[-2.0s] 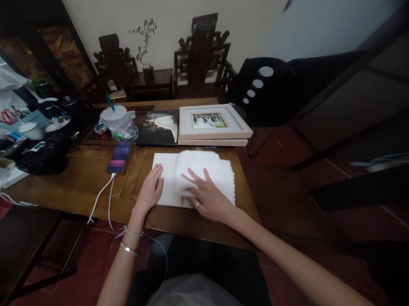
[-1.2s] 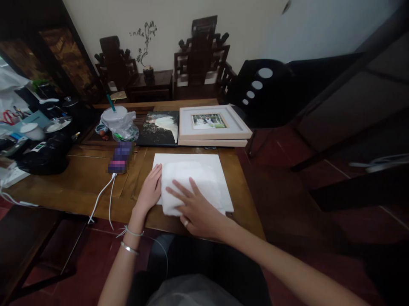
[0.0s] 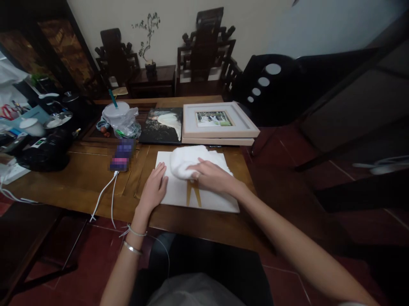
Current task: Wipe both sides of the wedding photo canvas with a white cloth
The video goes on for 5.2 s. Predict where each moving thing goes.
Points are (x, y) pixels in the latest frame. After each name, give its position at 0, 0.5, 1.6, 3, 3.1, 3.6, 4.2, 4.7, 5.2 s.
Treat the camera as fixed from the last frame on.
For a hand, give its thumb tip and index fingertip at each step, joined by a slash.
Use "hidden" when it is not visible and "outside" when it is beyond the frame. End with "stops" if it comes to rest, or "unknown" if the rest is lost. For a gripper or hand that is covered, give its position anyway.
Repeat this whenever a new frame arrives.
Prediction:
white cloth: (195, 163) (190, 155) (226, 160) (233, 191) (227, 174) (209, 195) (199, 167) (199, 168) (199, 193)
right hand: (192, 174)/(183, 179) (187, 153)/(182, 159) (224, 164)/(220, 172) (241, 205)/(231, 208) (229, 183)/(219, 186) (207, 225)/(193, 222) (181, 187)/(179, 186) (186, 186)/(182, 184) (184, 218)/(178, 214)

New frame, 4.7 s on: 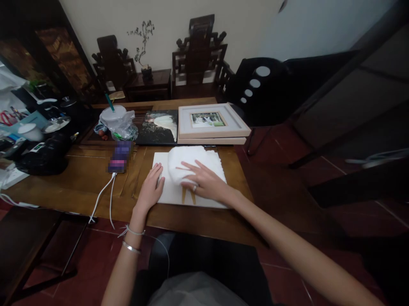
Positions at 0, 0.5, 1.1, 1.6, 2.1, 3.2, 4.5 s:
white cloth: (194, 167) (195, 192) (181, 166) (210, 176) (231, 204) (225, 176) (217, 164)
left hand: (164, 178)/(166, 166) (162, 177)/(166, 166) (153, 172)/(155, 159) (166, 179)/(166, 165) (167, 181)/(168, 167) stops
right hand: (182, 185)/(178, 183) (181, 216)/(175, 212) (164, 182)/(162, 180) (205, 193)/(197, 192) (226, 227)/(223, 233) (220, 184)/(219, 192) (211, 160)/(209, 170)

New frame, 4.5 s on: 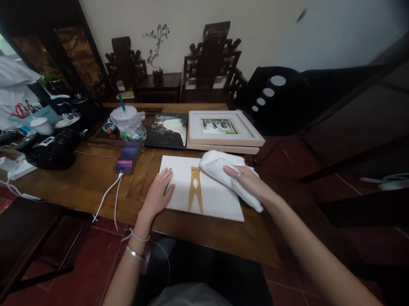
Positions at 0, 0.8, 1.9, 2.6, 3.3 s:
white cloth: (229, 173) (211, 166) (188, 198) (182, 159) (235, 211)
left hand: (173, 185)/(176, 172) (174, 184)/(176, 172) (157, 175)/(161, 161) (172, 183)/(173, 171) (172, 183)/(175, 171)
right hand: (222, 168)/(219, 177) (196, 170)/(191, 174) (181, 223)/(174, 226) (167, 158)/(167, 165) (233, 233)/(229, 239)

